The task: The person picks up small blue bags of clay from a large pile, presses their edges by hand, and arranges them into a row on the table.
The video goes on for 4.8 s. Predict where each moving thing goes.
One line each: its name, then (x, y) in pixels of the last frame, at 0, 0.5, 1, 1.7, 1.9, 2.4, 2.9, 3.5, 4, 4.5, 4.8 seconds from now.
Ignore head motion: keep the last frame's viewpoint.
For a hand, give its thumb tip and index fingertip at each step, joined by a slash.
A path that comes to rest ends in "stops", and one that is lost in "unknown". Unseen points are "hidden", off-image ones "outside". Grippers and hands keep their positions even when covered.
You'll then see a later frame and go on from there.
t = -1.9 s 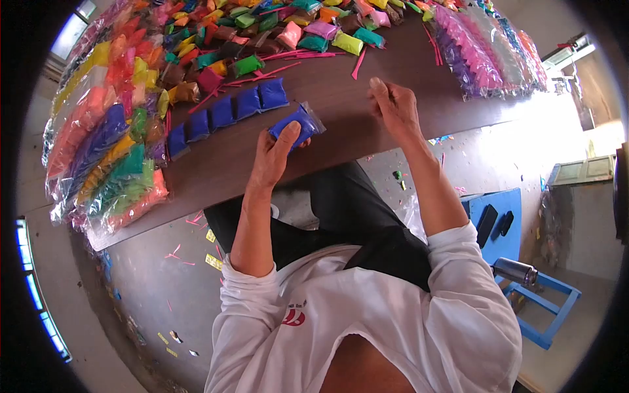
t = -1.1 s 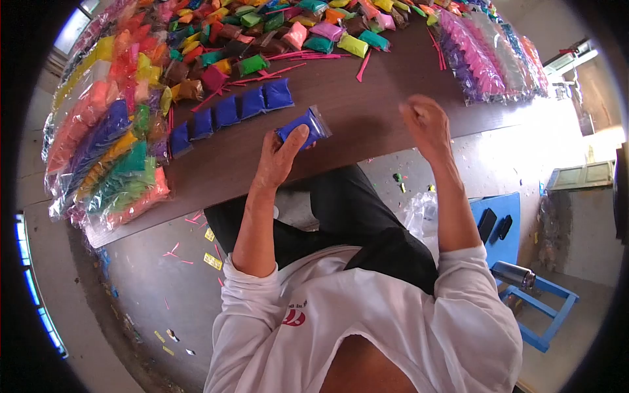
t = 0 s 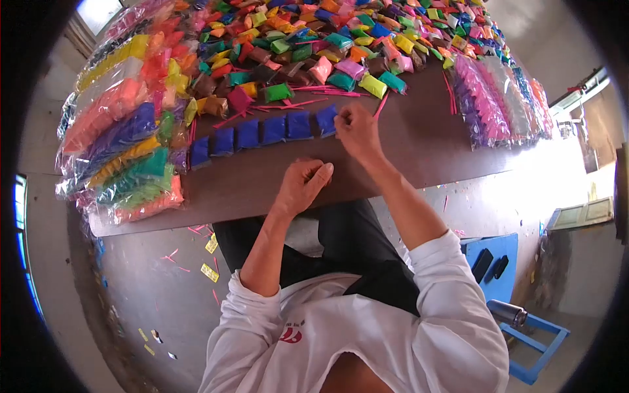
left hand: (332, 166)/(319, 183) (334, 171)/(321, 181) (334, 174)/(322, 182) (336, 181)/(323, 186) (337, 186)/(325, 189) (340, 188)/(328, 190) (305, 171)/(295, 181) (245, 170)/(242, 181) (246, 167)/(244, 175) (245, 169)/(244, 178) (245, 171)/(243, 180)
right hand: (337, 118)/(343, 114) (323, 119)/(326, 108) (320, 122)/(321, 115) (348, 108)/(344, 118) (342, 109)/(342, 118) (344, 108)/(348, 121) (344, 108)/(348, 121) (342, 108)/(345, 116) (387, 55)/(391, 41) (389, 30)/(400, 21) (349, 32)/(357, 23)

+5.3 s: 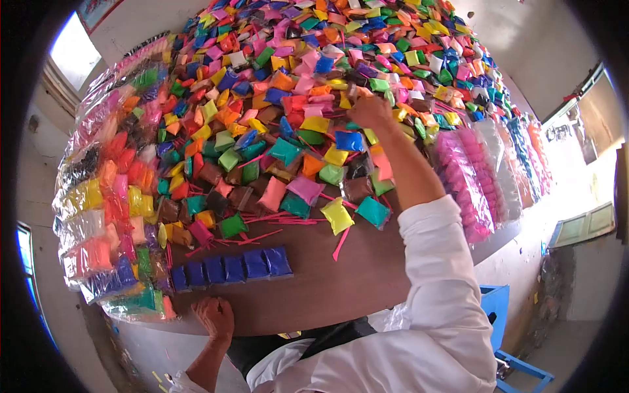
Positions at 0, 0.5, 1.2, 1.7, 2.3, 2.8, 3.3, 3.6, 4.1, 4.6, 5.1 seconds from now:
small blue clay bag: hidden hidden hidden hidden (298, 83) (265, 285) (243, 308) (249, 311) (248, 311) (246, 314) (251, 314)
left hand: (220, 300)/(219, 308) (221, 303)/(220, 310) (220, 303)/(219, 311) (220, 301)/(219, 309) (221, 302)/(220, 310) (223, 302)/(223, 309) (246, 319)/(239, 320) (248, 323)/(238, 324) (249, 324)/(243, 321) stops
right hand: (349, 110)/(358, 103) (313, 78)/(314, 64) (278, 91)/(279, 85) (273, 80)/(283, 70) (310, 87)/(309, 77) (276, 286)/(263, 274) (252, 308)/(244, 298) (256, 309)/(248, 301) (247, 316)/(247, 303) (250, 320)/(241, 309) (246, 320)/(244, 308)

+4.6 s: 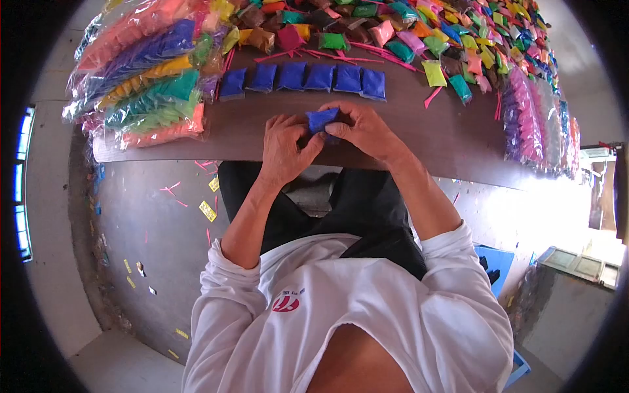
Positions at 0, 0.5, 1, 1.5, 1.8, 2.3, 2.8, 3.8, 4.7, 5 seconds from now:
right hand: (328, 129)/(320, 113) (321, 128)/(319, 117) (330, 124)/(323, 107) (328, 126)/(320, 113) (323, 129)/(320, 122) (324, 123)/(322, 120) (324, 129)/(329, 129) (322, 130)/(323, 121) (327, 125)/(320, 117) (324, 133)/(318, 125)

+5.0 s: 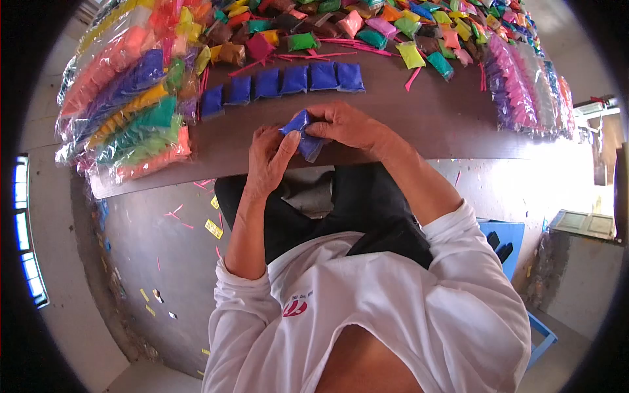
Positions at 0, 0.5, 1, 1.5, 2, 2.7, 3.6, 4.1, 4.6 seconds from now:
small blue clay bag: (303, 134) (296, 133) (296, 130) (293, 127) (293, 129) (292, 126) (299, 134) (294, 135) (304, 144)
right hand: (305, 135)/(299, 128) (301, 134)/(295, 118) (307, 143)/(298, 129) (304, 139)/(299, 129) (308, 128)/(307, 134) (311, 122)/(311, 127) (310, 116)/(303, 116) (301, 137)/(298, 128) (309, 144)/(305, 133)

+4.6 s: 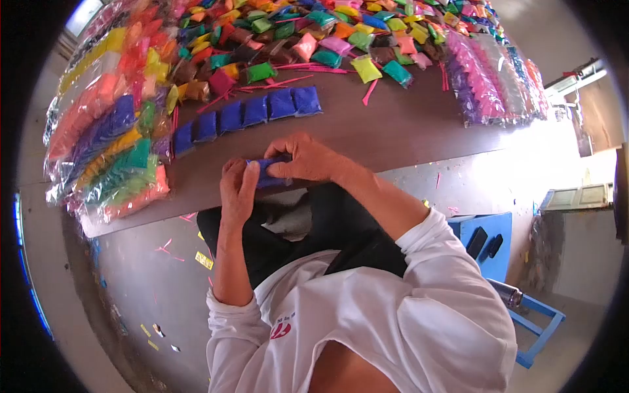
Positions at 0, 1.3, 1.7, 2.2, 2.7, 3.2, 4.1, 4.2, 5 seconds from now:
small blue clay bag: (269, 172) (333, 96) stops
left hand: (254, 163)/(254, 173) (266, 167)/(261, 173) (265, 168)/(260, 176) (266, 170)/(261, 176) (265, 173)/(260, 179) (260, 159)/(251, 173) (259, 158)/(248, 169) (256, 154)/(248, 166) (252, 150)/(246, 171)
right hand: (271, 172)/(268, 162) (338, 101)/(339, 92) (371, 86)/(372, 67) (399, 63)/(397, 51) (395, 66)/(395, 57) (340, 28)/(339, 17) (183, 36)/(184, 30) (183, 39)/(184, 32) (281, 51)/(276, 51)

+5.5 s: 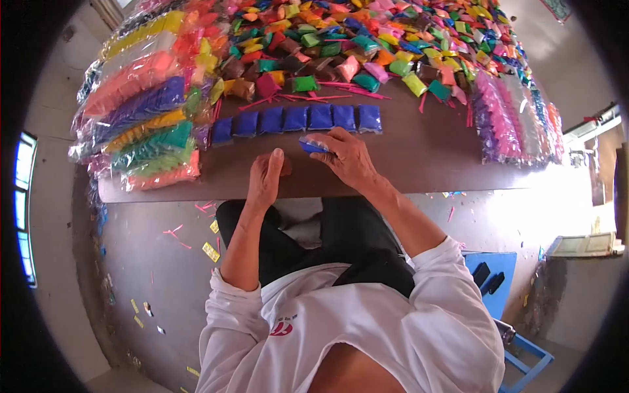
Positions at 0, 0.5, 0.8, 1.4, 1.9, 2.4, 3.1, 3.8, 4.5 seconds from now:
small blue clay bag: (313, 145) (299, 152) (299, 158) (300, 150) (301, 150) (304, 152) (299, 155) (324, 147) (305, 156)
left hand: (277, 148)/(282, 170) (296, 158)/(283, 172) (300, 165)/(286, 172) (299, 167)/(292, 170) (298, 167)/(291, 172) (299, 168)/(292, 170) (301, 173)/(292, 171) (302, 170)/(295, 171) (300, 164)/(293, 174)
right hand: (319, 155)/(311, 139) (314, 166)/(303, 144) (306, 158)/(303, 141) (308, 151)/(306, 136) (303, 146)/(298, 146) (304, 151)/(301, 143) (303, 154)/(319, 143) (334, 142)/(325, 128) (311, 159)/(304, 147)

